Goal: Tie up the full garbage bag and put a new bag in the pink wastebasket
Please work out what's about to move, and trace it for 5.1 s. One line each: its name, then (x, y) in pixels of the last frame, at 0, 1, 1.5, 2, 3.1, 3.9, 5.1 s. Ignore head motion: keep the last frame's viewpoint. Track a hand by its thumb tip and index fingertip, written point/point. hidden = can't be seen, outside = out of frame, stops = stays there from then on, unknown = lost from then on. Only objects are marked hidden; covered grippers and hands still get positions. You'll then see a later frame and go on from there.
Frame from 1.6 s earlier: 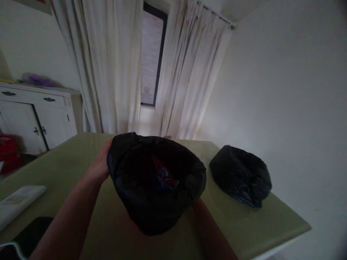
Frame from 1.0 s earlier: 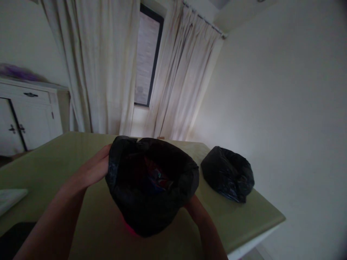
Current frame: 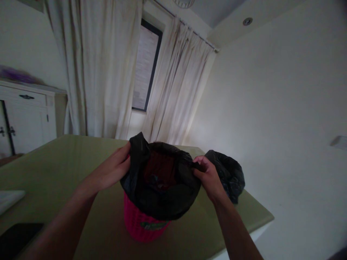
black garbage bag filled with trash: (161, 181) (160, 172) (164, 166) (153, 151) (147, 164) hidden (166, 165)
left hand: (138, 155)/(143, 152) (143, 150)/(146, 146) (143, 148)/(147, 148) (81, 120)/(102, 124) (104, 123)/(114, 135) unknown
right hand: (191, 169)/(194, 162) (176, 149)/(171, 144) (177, 126)/(175, 119) (211, 114)/(214, 109) (162, 152)/(168, 149) (178, 146)/(168, 125) (172, 136)/(166, 130)

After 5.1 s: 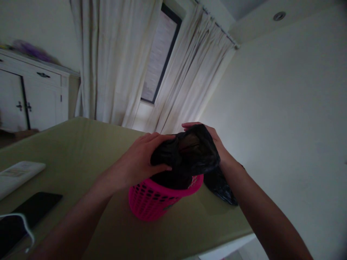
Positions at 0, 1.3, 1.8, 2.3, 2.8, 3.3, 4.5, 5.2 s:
black garbage bag filled with trash: (182, 160) (166, 163) (165, 164) (169, 166) (165, 167) (161, 163) (211, 140) (204, 195)
left hand: (167, 165)/(176, 140) (170, 151)/(168, 129) (159, 141)/(152, 137) (166, 151)/(160, 145) (160, 138)/(156, 137) (130, 119)/(130, 130) (173, 191)/(163, 190) (175, 193)/(164, 195)
right hand: (191, 133)/(184, 126) (151, 137)/(151, 139) (154, 163)/(144, 133) (157, 136)/(161, 133) (157, 163)/(158, 151) (183, 174)/(182, 177) (216, 135)/(217, 132) (219, 180)/(220, 166)

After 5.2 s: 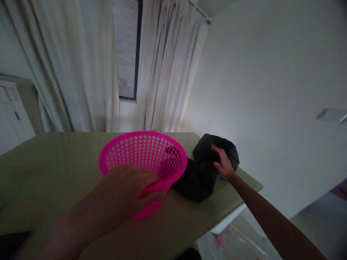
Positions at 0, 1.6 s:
empty black garbage bag: (216, 154) (164, 135)
left hand: (162, 190)/(152, 195) (110, 139)/(118, 135)
right hand: (212, 161)/(210, 147) (202, 135)/(193, 122)

